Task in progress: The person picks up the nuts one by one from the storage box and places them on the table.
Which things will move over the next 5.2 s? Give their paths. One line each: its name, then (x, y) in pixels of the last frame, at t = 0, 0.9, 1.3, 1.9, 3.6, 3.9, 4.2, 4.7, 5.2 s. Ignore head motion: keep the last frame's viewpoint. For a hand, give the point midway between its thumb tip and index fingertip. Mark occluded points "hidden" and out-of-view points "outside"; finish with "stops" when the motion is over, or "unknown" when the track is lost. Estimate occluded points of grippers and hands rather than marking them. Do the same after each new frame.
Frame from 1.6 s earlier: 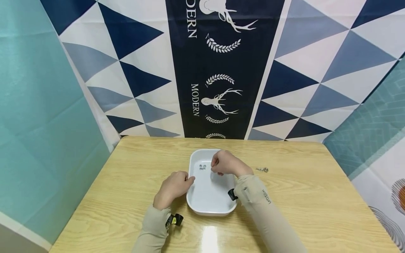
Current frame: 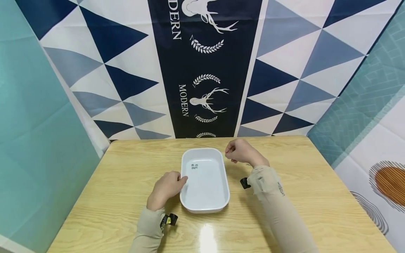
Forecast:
small metal nut: (226, 155) (233, 158) (236, 163) (237, 167) hidden hidden hidden hidden (246, 164)
right hand: (234, 155) (241, 157) (244, 163) (245, 167) (251, 166) (252, 165) (253, 166) (254, 165) (254, 158)

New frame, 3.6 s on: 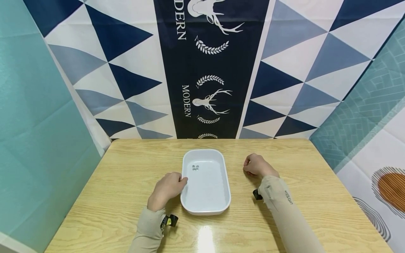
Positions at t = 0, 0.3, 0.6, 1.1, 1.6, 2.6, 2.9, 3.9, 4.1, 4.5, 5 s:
right hand: (252, 169) (253, 168) (254, 168) (255, 168) (256, 160) (240, 151) (233, 151) (213, 156) (210, 159) (204, 165) (201, 169)

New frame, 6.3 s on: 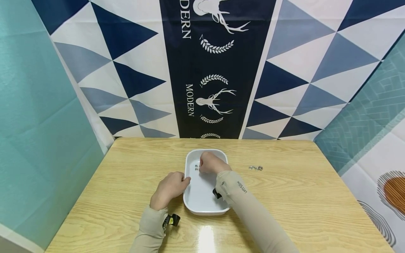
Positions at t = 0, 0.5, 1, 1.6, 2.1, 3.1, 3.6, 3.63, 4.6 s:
small metal nut: (200, 170) (203, 170) (205, 167) (209, 162) (213, 160) (225, 158) (233, 158) (233, 158) (242, 166)
right hand: (209, 170) (212, 169) (213, 166) (218, 161) (222, 160) (238, 158) (245, 160) (246, 160) (252, 166)

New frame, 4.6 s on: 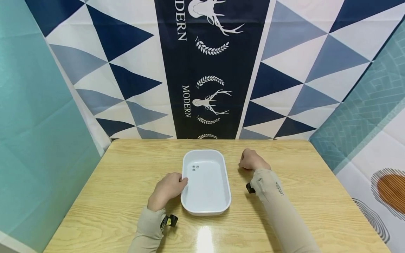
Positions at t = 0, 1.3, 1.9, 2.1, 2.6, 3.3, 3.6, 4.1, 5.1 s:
right hand: (249, 166) (236, 157) (226, 155) (222, 156) (215, 157) (209, 161) (208, 162) (205, 164) (205, 167)

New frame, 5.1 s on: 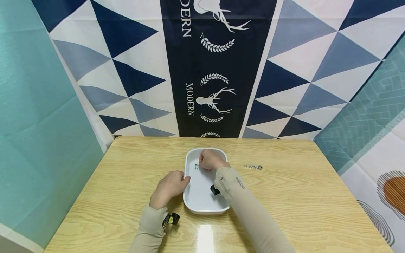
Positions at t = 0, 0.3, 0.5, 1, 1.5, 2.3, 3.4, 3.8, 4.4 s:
small metal nut: (200, 166) (200, 166) (200, 167) (200, 168) (202, 168) (206, 165) (212, 162) (214, 161) (223, 157)
right hand: (208, 166) (207, 167) (208, 168) (209, 168) (211, 167) (215, 165) (221, 162) (223, 160) (231, 155)

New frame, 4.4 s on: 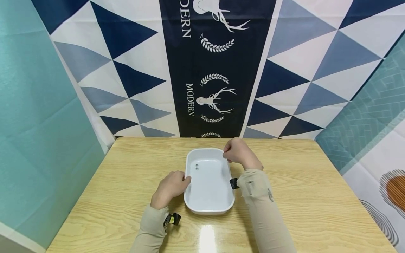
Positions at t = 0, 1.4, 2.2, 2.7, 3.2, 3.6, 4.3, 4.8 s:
small metal nut: (223, 157) (232, 157) (236, 160) (239, 162) (243, 165) (243, 167) (248, 167) hidden
right hand: (232, 155) (241, 157) (245, 160) (249, 162) (252, 165) (252, 167) (244, 150) (232, 148)

